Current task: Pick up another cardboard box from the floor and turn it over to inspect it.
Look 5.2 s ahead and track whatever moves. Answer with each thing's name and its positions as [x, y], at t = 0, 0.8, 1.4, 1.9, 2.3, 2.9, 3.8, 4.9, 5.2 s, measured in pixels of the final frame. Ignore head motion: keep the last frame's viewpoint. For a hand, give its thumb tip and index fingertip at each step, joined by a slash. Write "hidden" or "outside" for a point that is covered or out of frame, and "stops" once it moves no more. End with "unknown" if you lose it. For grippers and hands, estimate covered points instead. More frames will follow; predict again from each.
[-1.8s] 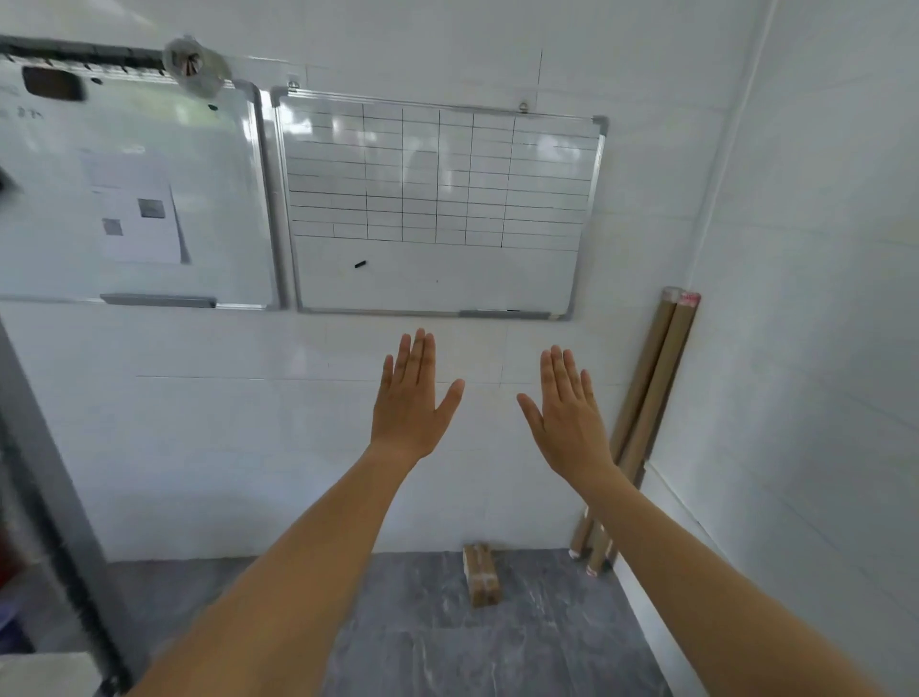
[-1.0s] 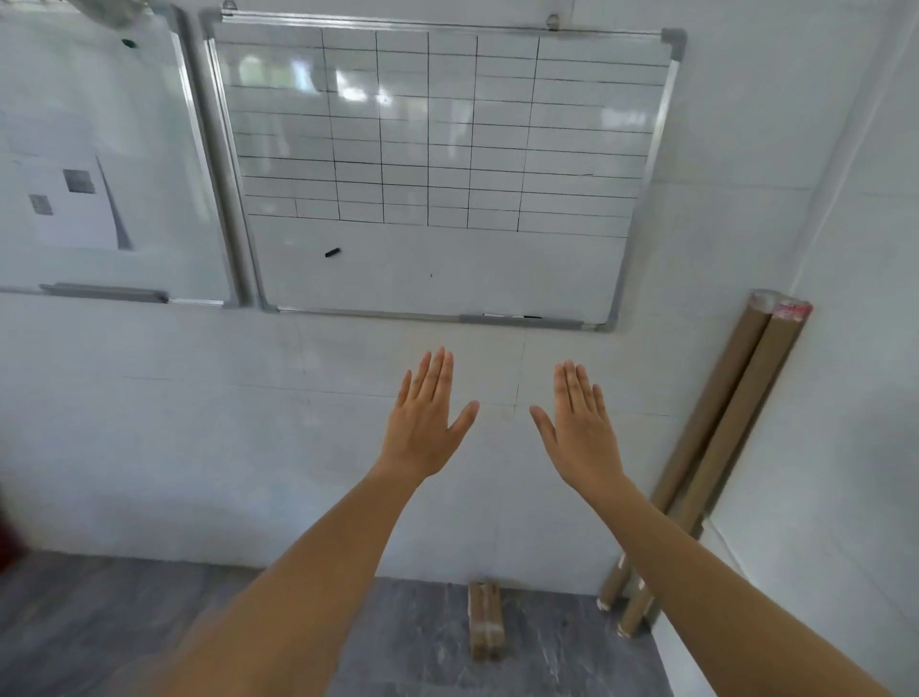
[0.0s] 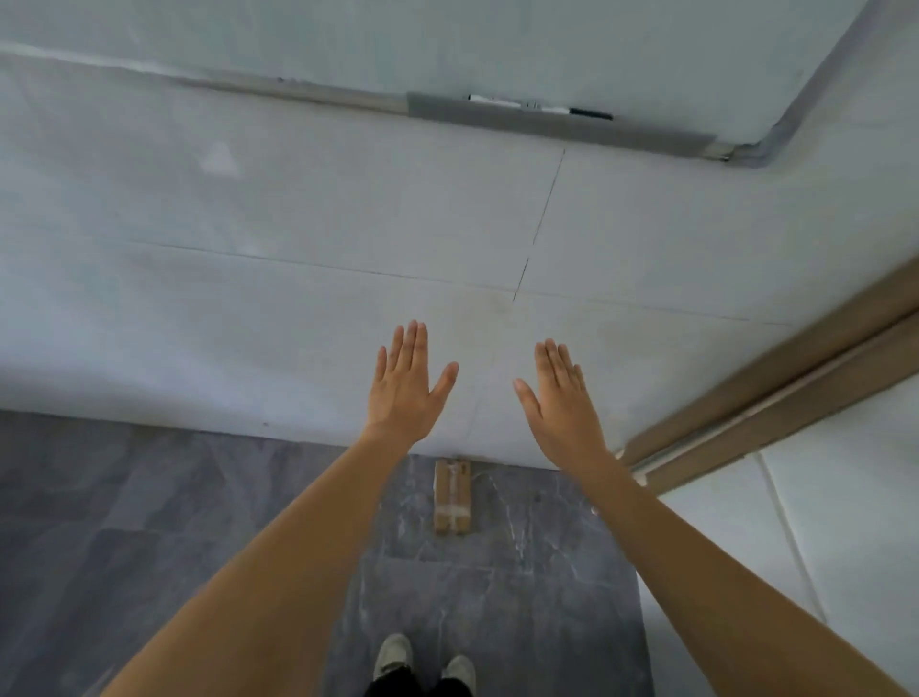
small taped cardboard box: [452, 496] [452, 496] [454, 499] [468, 490] [474, 465] [528, 336] hidden hidden hidden
left hand: [452, 363]/[417, 322] [444, 458]/[429, 449] [440, 466]/[442, 467] [451, 444]/[446, 447] [447, 400]/[440, 404] [494, 192]/[491, 202] unknown
right hand: [519, 380]/[542, 343] [472, 469]/[483, 463] [464, 468]/[461, 470] [483, 453]/[480, 455] [495, 410]/[487, 413] [579, 228]/[551, 231] unknown

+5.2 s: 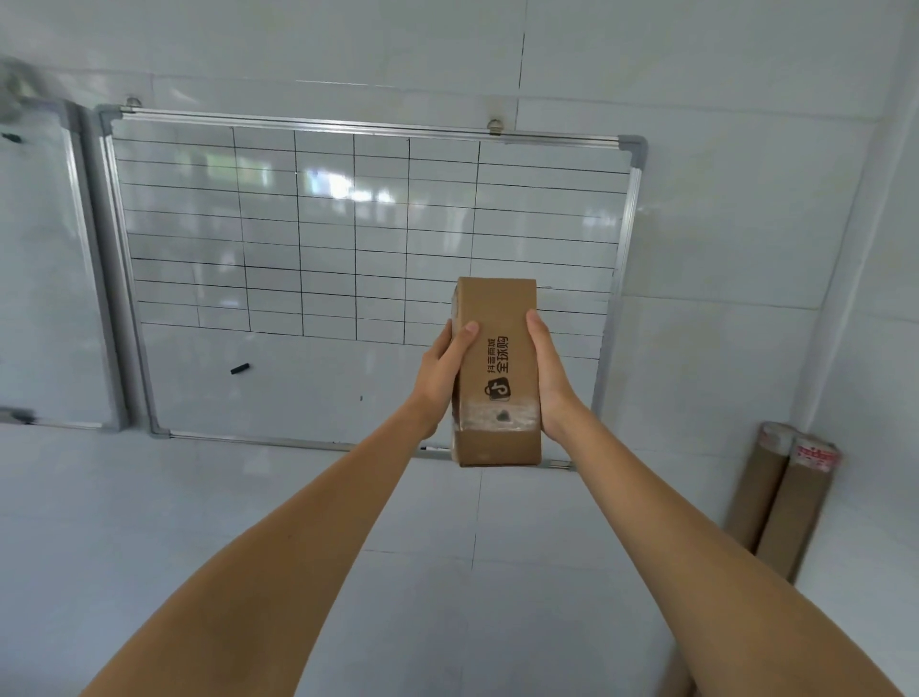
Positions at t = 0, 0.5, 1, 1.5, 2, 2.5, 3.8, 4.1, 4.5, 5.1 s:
small taped cardboard box: [497, 372] [497, 367] [498, 369] [471, 384] [491, 397] [477, 378] [444, 371] [472, 358] [462, 366] [307, 383]
left hand: [477, 324]/[482, 325] [451, 322]/[455, 319] [482, 305]/[483, 327] [434, 316]/[437, 316] [472, 354]/[472, 371] [428, 381]/[435, 395] [426, 349]/[424, 342] [448, 344]/[428, 322] [427, 340]/[443, 341] [262, 344]/[298, 349]
right hand: [527, 313]/[491, 334] [528, 311]/[524, 341] [550, 316]/[525, 331] [506, 335]/[505, 354] [528, 337]/[504, 349] [530, 354]/[535, 379] [457, 389]/[464, 400] [491, 345]/[484, 349] [500, 357]/[458, 364] [337, 356]/[306, 364]

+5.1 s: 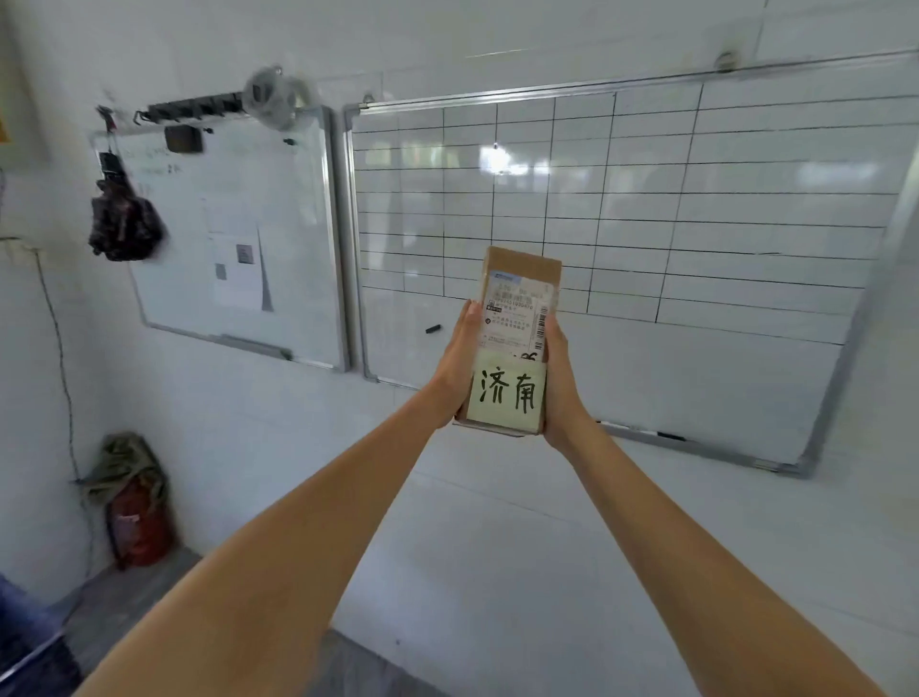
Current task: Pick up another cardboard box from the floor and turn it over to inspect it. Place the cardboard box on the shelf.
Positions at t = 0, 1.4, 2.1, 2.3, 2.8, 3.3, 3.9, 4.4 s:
small taped cardboard box: [511, 342] outside hidden hidden hidden hidden hidden hidden
left hand: [479, 303]/[502, 310] outside unknown
right hand: [542, 318]/[509, 324] [7, 452]/outside unknown

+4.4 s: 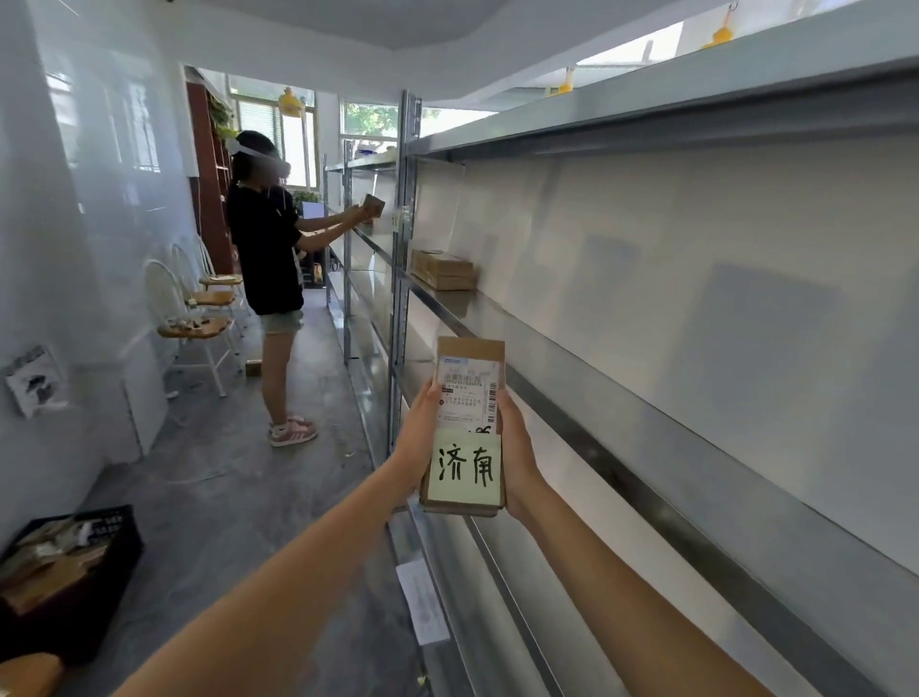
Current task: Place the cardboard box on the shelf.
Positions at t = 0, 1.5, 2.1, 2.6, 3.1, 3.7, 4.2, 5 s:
small taped cardboard box: [465, 425] [388, 328] [374, 322] [362, 327] [377, 329] [365, 327] [402, 339] [417, 354]
left hand: [440, 386]/[457, 389] [368, 305]/[386, 315] [361, 301]/[375, 310] [353, 306]/[365, 317] [371, 312]/[380, 322] [371, 308]/[367, 317] [393, 321]/[395, 329] [418, 335]/[421, 346]
right hand: [498, 394]/[469, 404] [405, 311]/[386, 317] [390, 307]/[374, 314] [375, 312]/[368, 321] [387, 311]/[383, 324] [379, 321]/[372, 332] [408, 336]/[414, 352] [426, 359]/[426, 365]

